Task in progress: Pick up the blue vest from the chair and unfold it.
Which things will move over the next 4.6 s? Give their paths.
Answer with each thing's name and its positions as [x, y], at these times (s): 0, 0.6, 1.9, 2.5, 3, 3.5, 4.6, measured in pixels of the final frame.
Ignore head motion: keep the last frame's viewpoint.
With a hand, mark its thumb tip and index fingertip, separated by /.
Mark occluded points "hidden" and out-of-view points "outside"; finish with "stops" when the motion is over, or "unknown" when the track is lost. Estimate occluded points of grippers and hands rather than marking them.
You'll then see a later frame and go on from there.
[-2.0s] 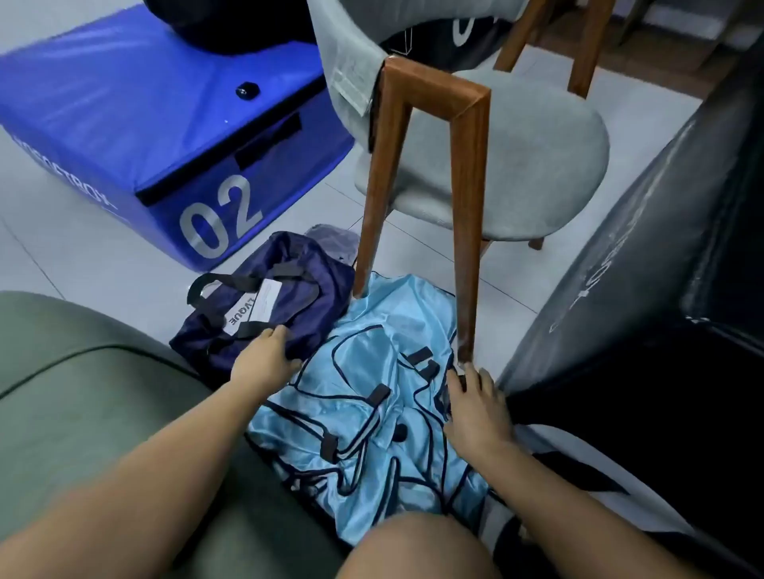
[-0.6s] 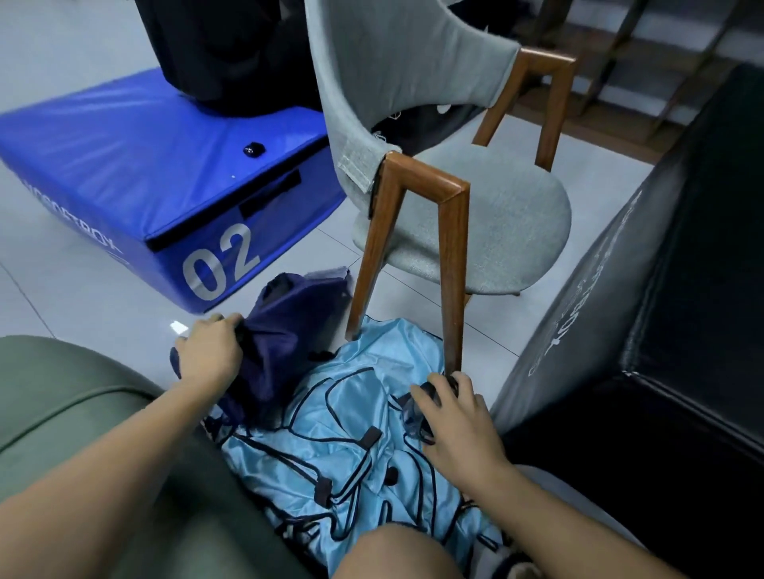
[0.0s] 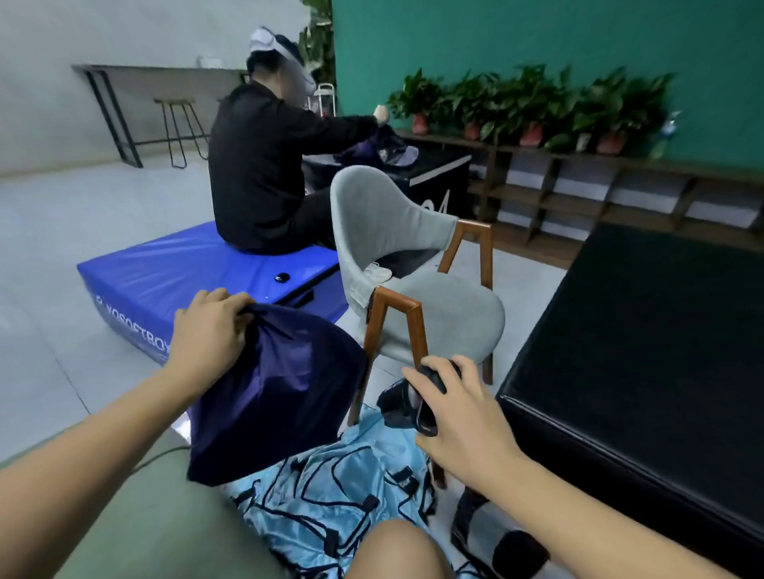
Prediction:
navy duffel bag: [275, 394] [406, 324] outside outside outside outside outside
black shaker bottle: [412, 402] [752, 338] outside outside outside outside outside
left hand: [243, 316]/[249, 312] [405, 100]/[424, 87] outside outside outside outside outside
right hand: [417, 441]/[410, 374] [725, 392]/[721, 266] outside outside outside outside outside

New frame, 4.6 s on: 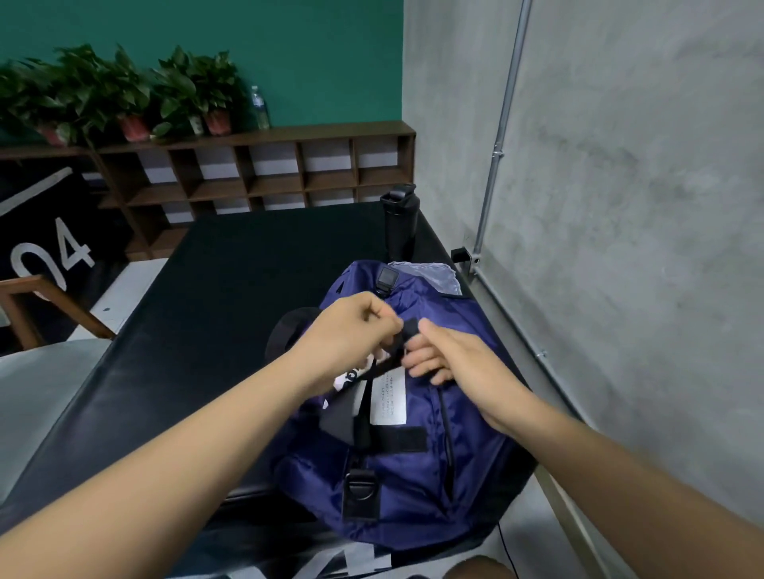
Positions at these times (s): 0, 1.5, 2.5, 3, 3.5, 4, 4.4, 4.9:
navy duffel bag: [400, 406] [395, 411] [398, 397] [487, 334] [479, 376] [474, 380] [464, 378] [464, 378]
left hand: [395, 324]/[392, 328] [374, 403]/[348, 404] [310, 288]/[335, 297] [365, 244]/[397, 231] [394, 365]/[401, 325] [384, 347]/[376, 324] [195, 426]/[184, 416] outside
right hand: [421, 323]/[407, 351] [379, 383]/[399, 375] [471, 294]/[479, 317] [549, 208]/[558, 216] [559, 300]/[552, 316] [515, 306]/[537, 277] [274, 389]/[283, 346] outside

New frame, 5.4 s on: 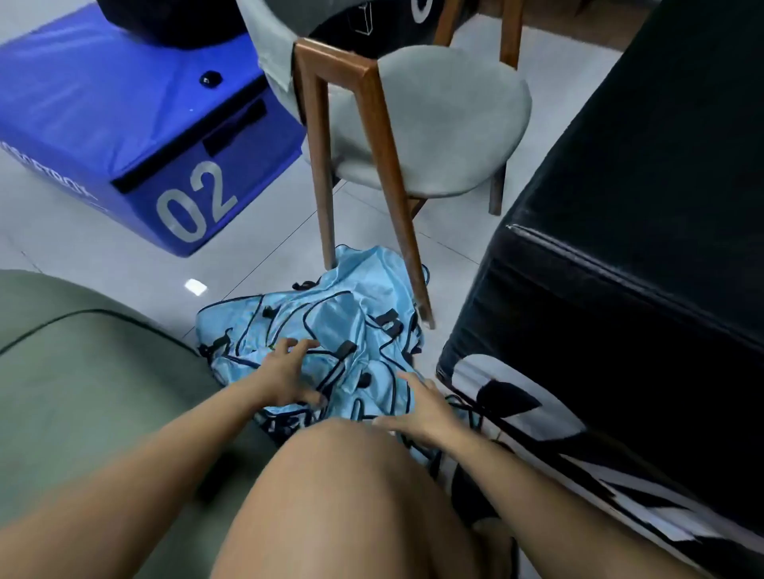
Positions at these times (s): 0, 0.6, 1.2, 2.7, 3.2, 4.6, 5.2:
bunch of light blue vests: [346, 382] [341, 394] [318, 315] outside [434, 126] [461, 162] [461, 162]
bunch of light blue vests: [328, 304] [328, 304] [328, 304] [328, 304] [328, 304] [328, 304] [336, 355]
left hand: [324, 406]/[316, 345] [324, 409]/[326, 364] [301, 303]/[305, 278] outside [416, 54]/[400, 8] [300, 342]/[289, 306] [331, 362]/[314, 325]
right hand: [369, 423]/[396, 370] [348, 418]/[355, 380] [359, 318]/[356, 296] outside [465, 36]/[448, 6] [373, 391]/[400, 368] [356, 381]/[395, 360]

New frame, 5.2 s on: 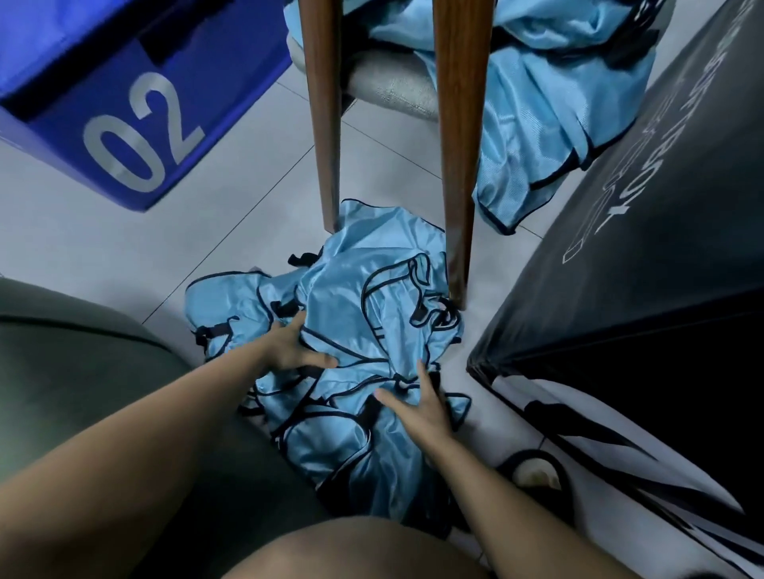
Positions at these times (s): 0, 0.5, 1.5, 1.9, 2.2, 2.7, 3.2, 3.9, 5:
bunch of light blue vests: [346, 358] [357, 375] hidden hidden hidden hidden hidden hidden hidden
left hand: [339, 362]/[313, 307] [353, 389]/[362, 350] unknown
right hand: [373, 390]/[419, 354] [364, 394]/[378, 356] unknown

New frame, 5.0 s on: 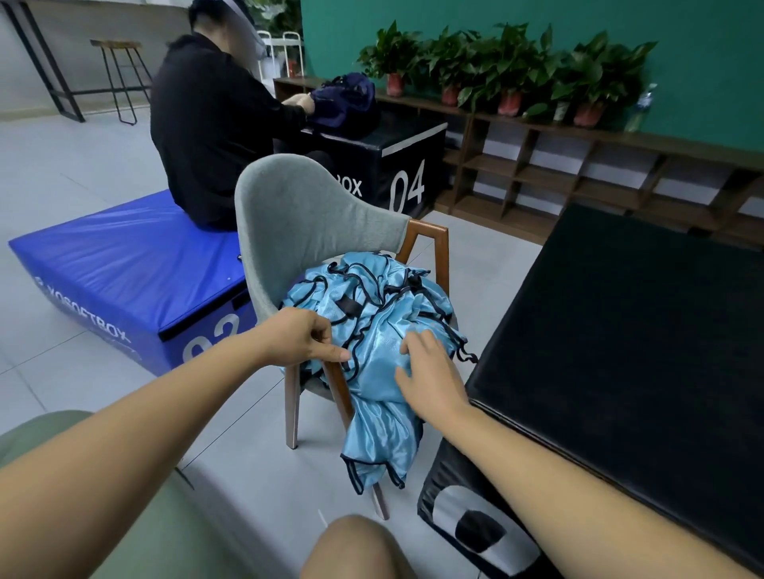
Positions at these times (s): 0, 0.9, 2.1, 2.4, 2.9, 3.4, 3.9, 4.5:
light blue vest with black trim: [388, 352] [348, 417] [381, 357] [390, 346] [498, 335] [722, 533] outside outside
left hand: [351, 356]/[318, 351] [303, 398]/[332, 366] [339, 361]/[344, 294] [346, 330]/[331, 276] [406, 363]/[393, 356] [591, 515]/[517, 519] unknown
right hand: [402, 368]/[406, 358] [359, 415]/[372, 429] [433, 171]/[453, 207] [486, 57]/[511, 103] outside unknown

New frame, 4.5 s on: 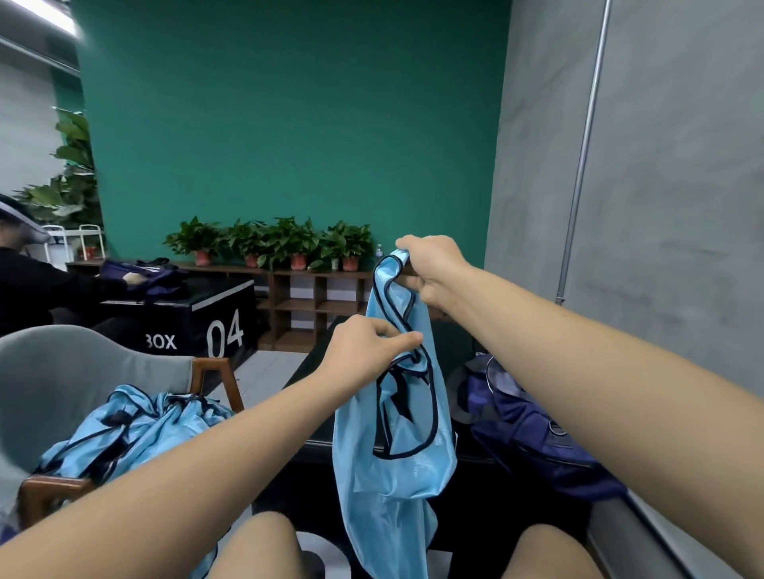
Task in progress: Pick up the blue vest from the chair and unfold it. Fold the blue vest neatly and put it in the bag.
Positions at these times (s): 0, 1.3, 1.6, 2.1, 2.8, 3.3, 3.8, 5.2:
light blue vest with black trim: [394, 436] [354, 446] [371, 447] [371, 408] [367, 406] [366, 421] [356, 416] [361, 410]
left hand: [423, 331]/[401, 355] [344, 304]/[343, 313] [306, 293]/[313, 291] [240, 259]/[242, 222] [281, 282]/[282, 262] [299, 322]/[300, 307] [314, 314]/[310, 302] [300, 429]/[289, 426]
right hand: [399, 249]/[405, 249] [406, 327]/[402, 321] [454, 293]/[448, 270] [516, 256]/[505, 231] [453, 291]/[452, 270] [431, 327]/[430, 310] [429, 322]/[420, 310] [404, 439]/[427, 440]

